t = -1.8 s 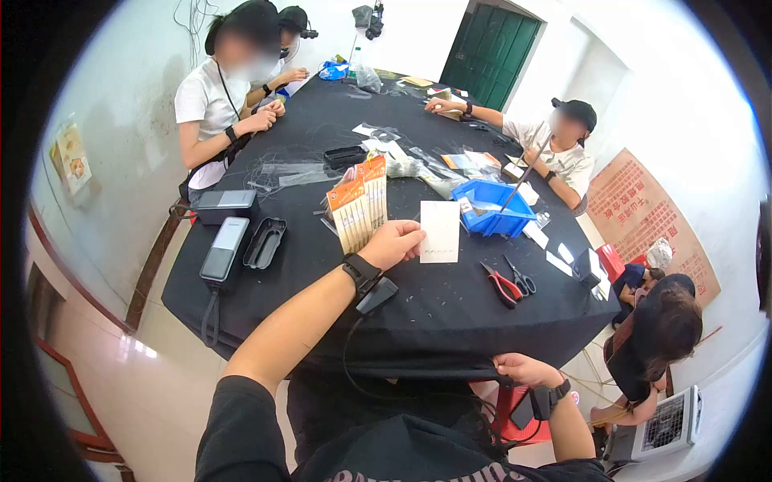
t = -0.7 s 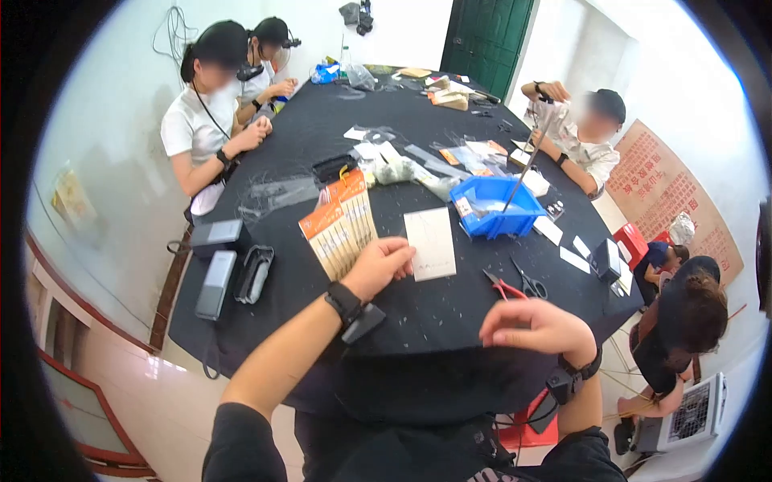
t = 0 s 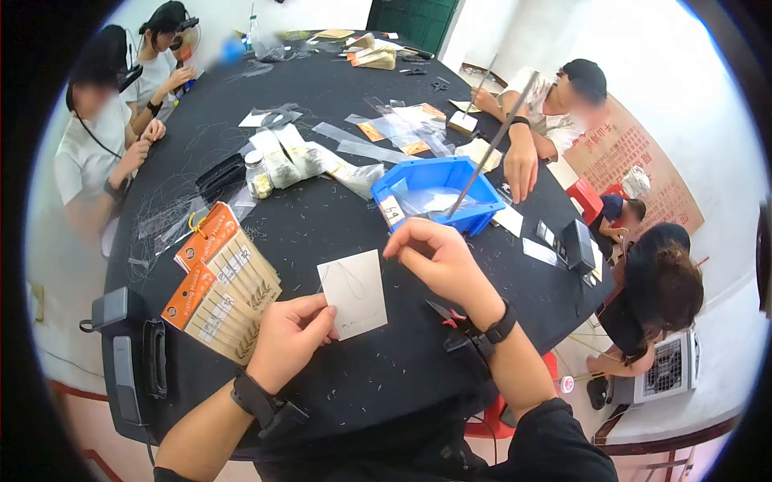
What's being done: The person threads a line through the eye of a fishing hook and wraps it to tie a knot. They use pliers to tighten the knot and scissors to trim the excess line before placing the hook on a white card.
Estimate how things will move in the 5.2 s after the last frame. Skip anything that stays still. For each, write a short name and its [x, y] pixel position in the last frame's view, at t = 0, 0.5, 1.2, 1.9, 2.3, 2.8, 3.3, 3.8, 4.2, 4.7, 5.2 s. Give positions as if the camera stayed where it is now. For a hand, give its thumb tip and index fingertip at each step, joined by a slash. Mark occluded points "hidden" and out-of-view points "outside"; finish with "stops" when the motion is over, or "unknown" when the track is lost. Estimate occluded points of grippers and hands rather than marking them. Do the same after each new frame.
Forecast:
fishing hooks with thin clear line: [368, 257] [464, 243] hidden hidden hidden hidden hidden hidden [512, 246] [351, 312] [331, 303]
left hand: [332, 309]/[342, 300] [313, 302]/[308, 259] [322, 316]/[340, 291] [324, 319]/[345, 304] [325, 320]/[346, 313] [326, 321]/[344, 319] [326, 322]/[344, 319] [327, 323]/[344, 320] [328, 324]/[344, 321] [325, 319]/[345, 312] [336, 318]/[330, 295]
right hand: [402, 250]/[392, 251] [480, 247]/[473, 240] [508, 243]/[517, 245] [510, 238]/[515, 240] [511, 232]/[518, 238] [513, 225]/[518, 229] [509, 224]/[519, 231] [515, 219]/[519, 229] [512, 242]/[515, 253] [361, 316]/[360, 309] [340, 306]/[342, 301]

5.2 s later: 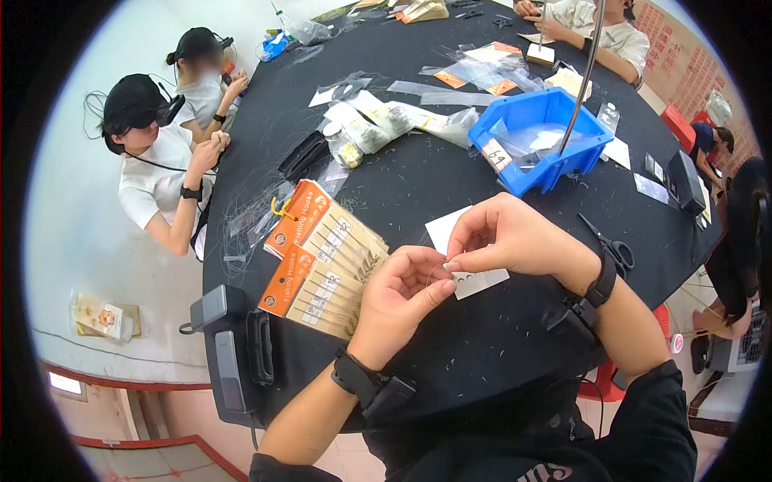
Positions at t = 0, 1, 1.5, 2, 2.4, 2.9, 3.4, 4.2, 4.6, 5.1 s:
left hand: [452, 284]/[443, 258] [446, 282]/[440, 277] [446, 276]/[440, 273] [445, 281]/[441, 274] [420, 266]/[439, 270] [440, 277]/[447, 280] [437, 275]/[442, 279] [438, 277]/[442, 283] [439, 278]/[444, 282] [437, 275]/[445, 276]
right hand: [455, 270]/[456, 264] [454, 274]/[455, 257] [451, 278]/[453, 263] [450, 279]/[448, 262] [455, 268]/[447, 251] [450, 280]/[446, 269] [455, 273]/[455, 260] stops

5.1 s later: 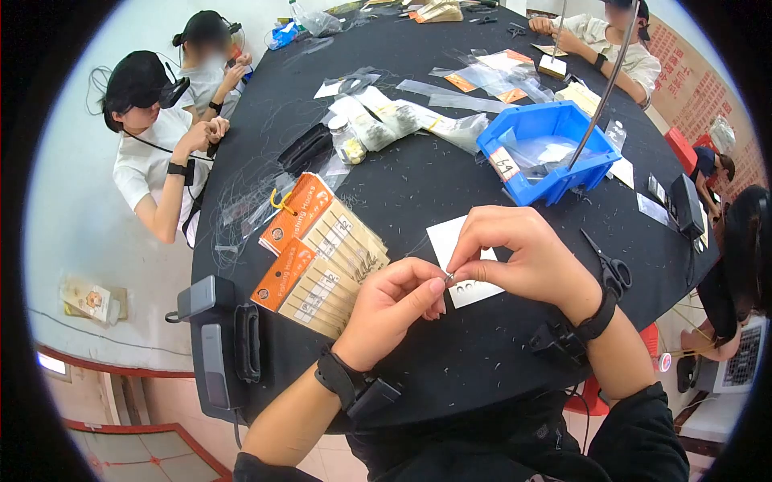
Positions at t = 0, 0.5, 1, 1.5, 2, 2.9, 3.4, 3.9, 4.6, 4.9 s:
fishing hooks with thin clear line: [449, 277] [448, 275] [446, 272] [450, 278] [450, 280] [452, 280] [459, 271] [502, 225] [498, 232] [494, 234]
left hand: [438, 283]/[446, 284] [437, 282]/[442, 284] [436, 280]/[441, 283] [438, 284]/[447, 284] [439, 284]/[446, 288] [437, 300]/[426, 274] [432, 292]/[423, 274] [397, 307]/[412, 299] [398, 289]/[421, 302] [439, 303]/[457, 284]
right hand: [461, 278]/[463, 267] [463, 274]/[461, 263] [465, 273]/[461, 260] [461, 278]/[458, 267] [458, 282]/[458, 271] [461, 278]/[461, 268] [471, 264]/[471, 257] [507, 220]/[510, 214] [504, 226]/[509, 220] [502, 226]/[505, 221]

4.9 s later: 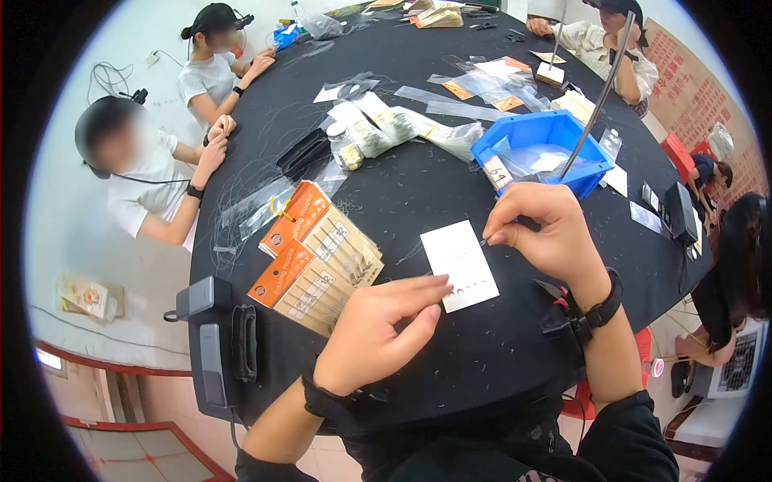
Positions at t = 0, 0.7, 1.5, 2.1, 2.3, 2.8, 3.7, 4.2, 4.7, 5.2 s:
fishing hooks with thin clear line: [484, 242] [478, 226] [506, 202] [475, 235] [463, 240] [446, 275] [437, 279] stops
left hand: [430, 308]/[447, 290] [373, 275]/[408, 274] [366, 285]/[401, 296] [404, 284]/[419, 257] [403, 282]/[397, 224] [429, 282]/[435, 267] [427, 293]/[430, 290] stops
right hand: [492, 235]/[494, 230] [490, 220]/[494, 216] [517, 196]/[519, 191] [487, 227]/[488, 224] [476, 235]/[477, 230] [457, 268]/[461, 264] [448, 279]/[448, 263] [451, 282]/[450, 267] stops

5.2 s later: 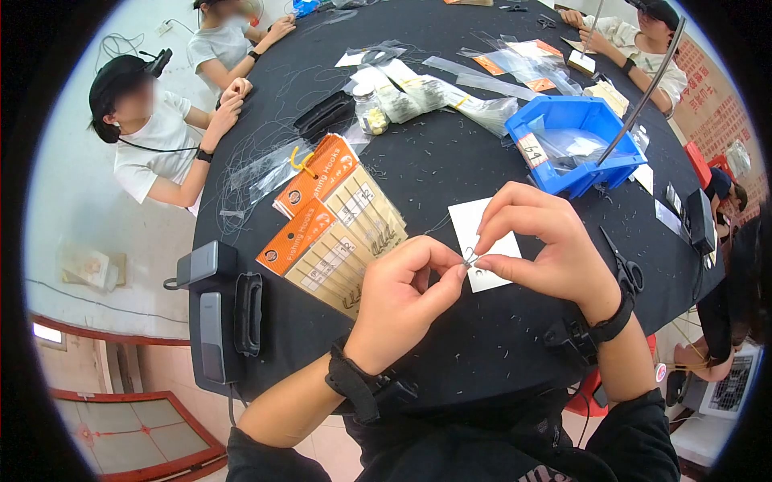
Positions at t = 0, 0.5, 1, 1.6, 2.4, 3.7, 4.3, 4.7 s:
fishing hooks with thin clear line: [469, 258] [470, 261] [471, 265] [472, 276] [478, 277] [488, 290] [489, 292] [485, 282]
left hand: [457, 272]/[455, 272] [459, 274]/[456, 271] [464, 276]/[457, 275] [464, 279]/[457, 278] [470, 284]/[466, 286] [482, 299]/[483, 300] [482, 301]/[479, 303] [474, 293]/[476, 293]
right hand: [486, 263]/[491, 249] [487, 266]/[492, 254] [490, 271]/[494, 262] [489, 278]/[497, 271] [488, 280]/[489, 260] [493, 285]/[504, 274] [498, 287]/[499, 274] [493, 289]/[490, 272]

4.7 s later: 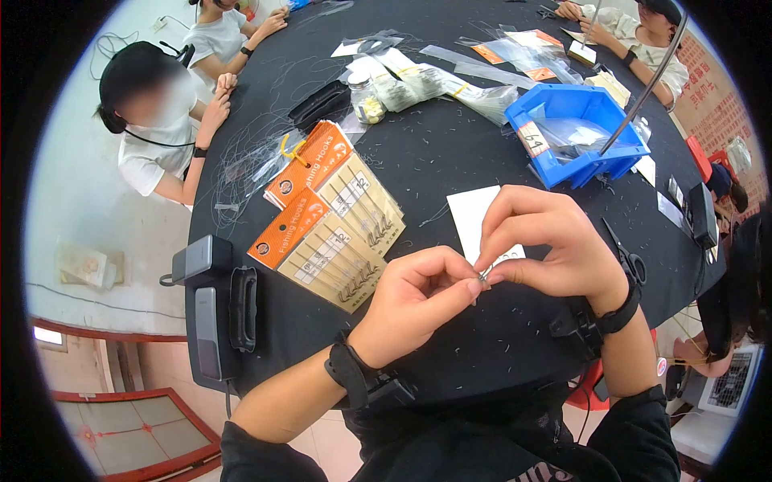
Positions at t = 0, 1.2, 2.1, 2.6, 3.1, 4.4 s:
fishing hooks with thin clear line: [485, 274] [482, 265] [464, 256] [468, 264] stops
left hand: [474, 284]/[476, 285] [472, 280]/[474, 281] [456, 262]/[463, 266] [458, 273]/[467, 275] [460, 278]/[461, 281] [464, 280]/[463, 285]

